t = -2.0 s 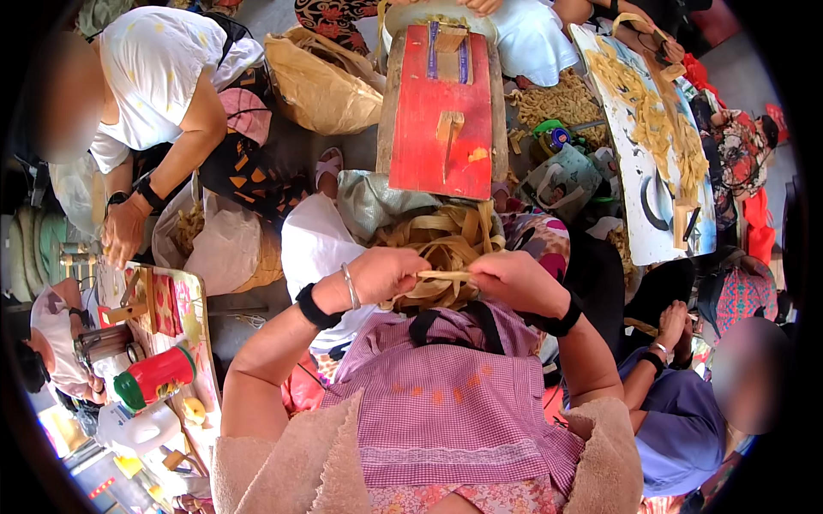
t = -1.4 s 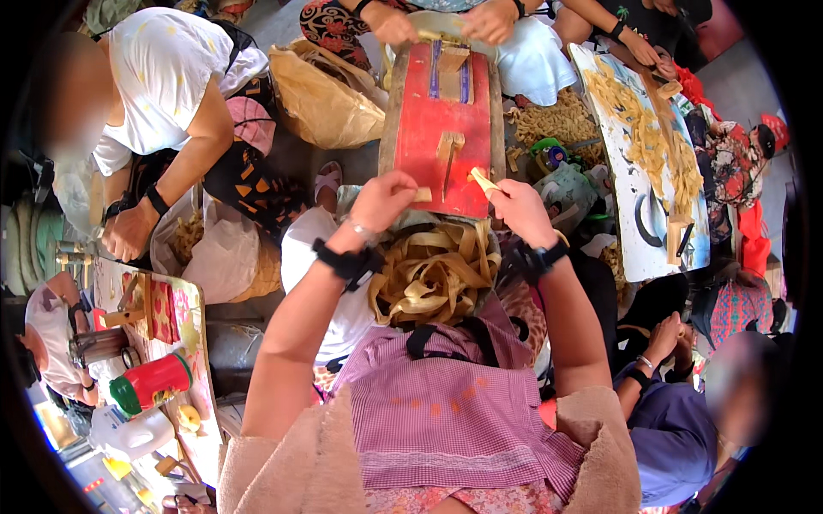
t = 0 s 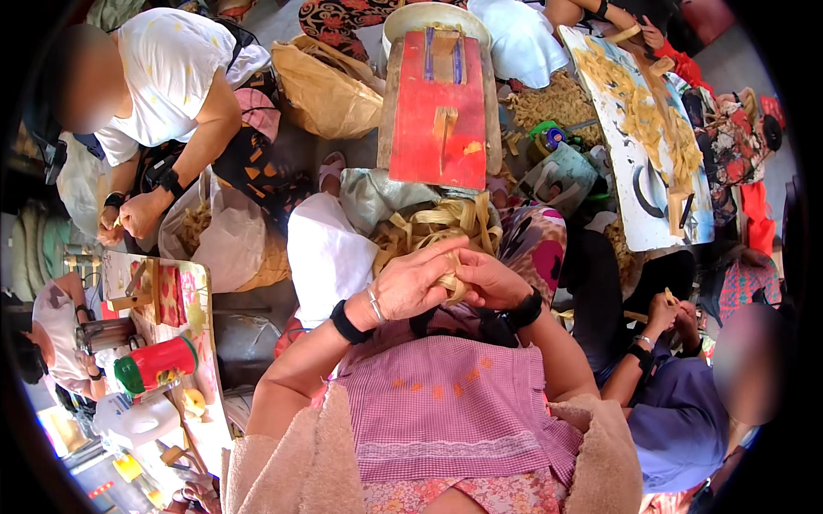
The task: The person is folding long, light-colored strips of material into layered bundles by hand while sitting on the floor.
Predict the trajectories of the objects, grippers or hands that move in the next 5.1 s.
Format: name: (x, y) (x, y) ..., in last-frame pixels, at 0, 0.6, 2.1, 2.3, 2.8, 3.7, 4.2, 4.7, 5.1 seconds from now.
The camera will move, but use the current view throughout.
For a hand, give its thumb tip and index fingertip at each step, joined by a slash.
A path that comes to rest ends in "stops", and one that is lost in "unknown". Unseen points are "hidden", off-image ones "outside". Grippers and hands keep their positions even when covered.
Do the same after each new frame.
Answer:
long pale yellow strip: (451, 280) (442, 273) (449, 280) (448, 280) (444, 272) (482, 178) hidden hidden hidden
left hand: (447, 279)/(452, 266) (431, 266)/(429, 252) (418, 271)/(423, 272) (420, 270)/(424, 272) (419, 269)/(414, 270) (391, 199)/(385, 202) outside outside (395, 282)/(398, 275)
right hand: (459, 264)/(439, 261) (451, 278)/(434, 272) (480, 259)/(460, 277) (470, 267)/(458, 279) (468, 268)/(466, 275) (495, 192)/(484, 186) (442, 228)/(438, 217) (437, 293)/(430, 285) (443, 284)/(438, 277)

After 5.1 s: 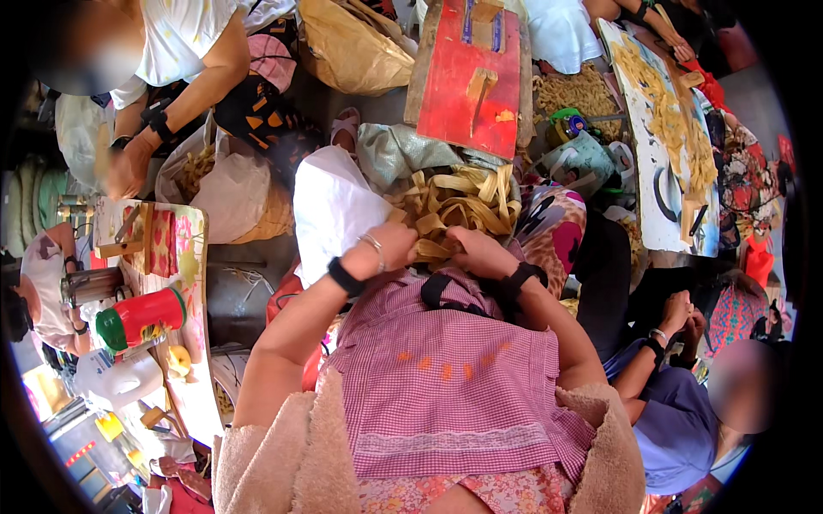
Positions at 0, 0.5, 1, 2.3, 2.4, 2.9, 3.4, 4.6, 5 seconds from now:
long pale yellow strip: (432, 248) (455, 226) (462, 230) (551, 240) (554, 237) (429, 243) (449, 229) (478, 228) (484, 222)
left hand: (407, 245)/(410, 239) (433, 216)/(447, 202) (437, 218)/(454, 201) (410, 220)/(423, 204) (391, 211)/(402, 196) (365, 210)/(378, 181) (390, 199)/(412, 178) (479, 253)/(472, 274) (472, 235)/(479, 232)
right hand: (456, 253)/(451, 245) (463, 239)/(464, 232) (475, 241)/(465, 237) (696, 285)/(682, 289) (716, 297)/(700, 297) (496, 238)/(495, 219) (496, 266)/(497, 252) (486, 244)/(470, 225) (489, 229)/(473, 219)

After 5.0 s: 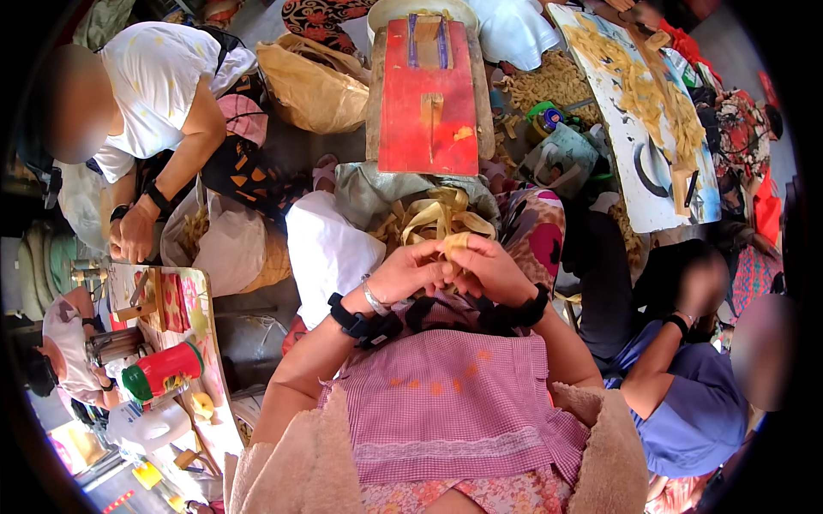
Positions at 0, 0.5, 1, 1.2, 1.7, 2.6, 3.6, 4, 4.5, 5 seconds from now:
long pale yellow strip: (454, 244) (448, 261) (449, 266) (447, 264) (459, 265) (446, 166) (457, 250) (449, 257) (454, 269) (451, 266)
left hand: (444, 259)/(453, 254) (448, 267)/(448, 256) (443, 264)/(440, 249) (444, 276)/(440, 270) (423, 266)/(426, 274) (411, 171)/(414, 164) (443, 286)/(442, 298) (437, 263)/(444, 254) (442, 272)/(452, 259) (437, 267)/(434, 249)
right hand: (459, 251)/(444, 243) (454, 262)/(446, 252) (460, 269)/(442, 263) (454, 269)/(441, 267) (484, 256)/(482, 264) (476, 167)/(479, 170) (470, 272)/(448, 254) (454, 265)/(447, 243) (460, 255)/(449, 255) (461, 270)/(445, 255)

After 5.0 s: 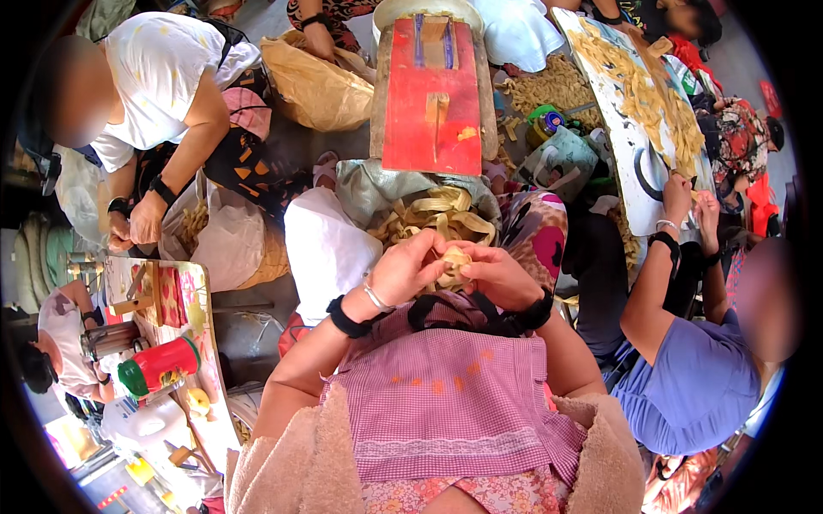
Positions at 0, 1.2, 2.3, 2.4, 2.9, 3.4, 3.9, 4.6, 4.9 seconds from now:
long pale yellow strip: (454, 265) (442, 268) (441, 278) (440, 282) (444, 276) (449, 194) (460, 171) (455, 241) (461, 245)
left hand: (440, 265)/(437, 247) (418, 261)/(424, 268) (422, 284)/(434, 266) (422, 288)/(435, 271) (432, 271)/(427, 272) (419, 199)/(420, 190) (402, 196)/(405, 180) (421, 234)/(431, 249) (437, 264)/(444, 251)
right hand: (464, 268)/(447, 254) (470, 269)/(463, 276) (467, 277)/(468, 284) (469, 279)/(469, 286) (461, 275)/(463, 283) (475, 196)/(478, 196) (470, 184)/(472, 194) (451, 262)/(442, 248) (462, 246)/(448, 248)

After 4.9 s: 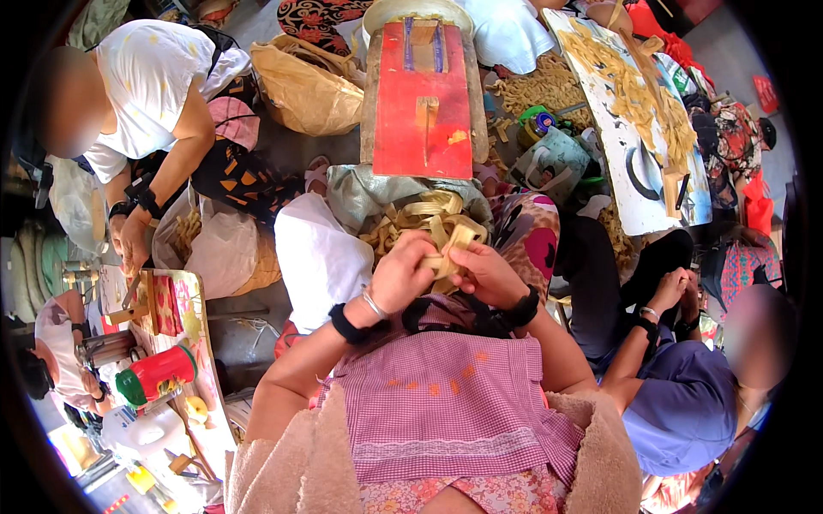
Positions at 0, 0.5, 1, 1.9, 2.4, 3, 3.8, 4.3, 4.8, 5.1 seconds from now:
long pale yellow strip: (453, 249) (436, 260) (438, 272) (432, 272) (430, 274) (442, 263) (437, 179) (461, 155) (465, 185) (460, 152)
short knotted pale yellow strip piece: hidden hidden hidden hidden hidden hidden hidden (393, 172) (385, 187) (394, 151)
left hand: (429, 269)/(436, 256) (429, 268)/(428, 250) (426, 271)/(416, 274) (426, 282)/(430, 262) (427, 280)/(425, 271) (425, 258)/(415, 259) (404, 181)/(401, 177) (385, 168)/(393, 159) (407, 200)/(403, 183) (420, 159)/(417, 155)
right hand: (453, 251)/(440, 253) (446, 272)/(441, 267) (453, 274)/(446, 278) (436, 278)/(438, 267) (444, 274)/(443, 258) (465, 263)/(470, 272) (464, 185)/(467, 186) (473, 162)/(480, 170) (438, 201)/(434, 197) (439, 159)/(438, 159)

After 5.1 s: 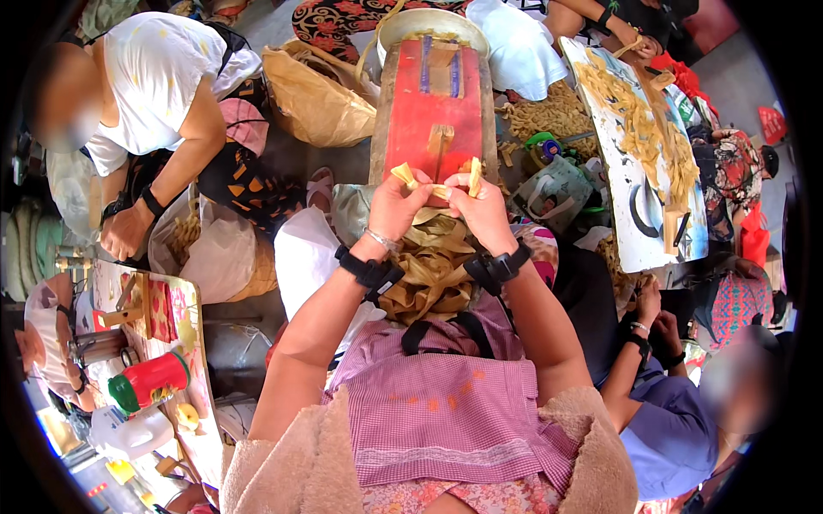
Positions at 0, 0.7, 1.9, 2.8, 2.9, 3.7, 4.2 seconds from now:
long pale yellow strip: (471, 182) (459, 167) (438, 280) (443, 297) (446, 313) (445, 301) (437, 295)
short knotted pale yellow strip piece: (405, 176) (420, 164) hidden hidden hidden hidden hidden
left hand: (430, 186)/(427, 182) (430, 172)/(425, 170) (410, 261)/(418, 245) (430, 299)/(436, 284) (436, 309)/(441, 295) (436, 295)/(430, 287) (429, 297)/(423, 295)
right hand: (449, 187)/(448, 187) (445, 177)/(441, 174) (455, 312)/(437, 313) (455, 288)/(442, 287) (453, 291)/(442, 291) (462, 296)/(439, 286) (453, 291)/(441, 288)

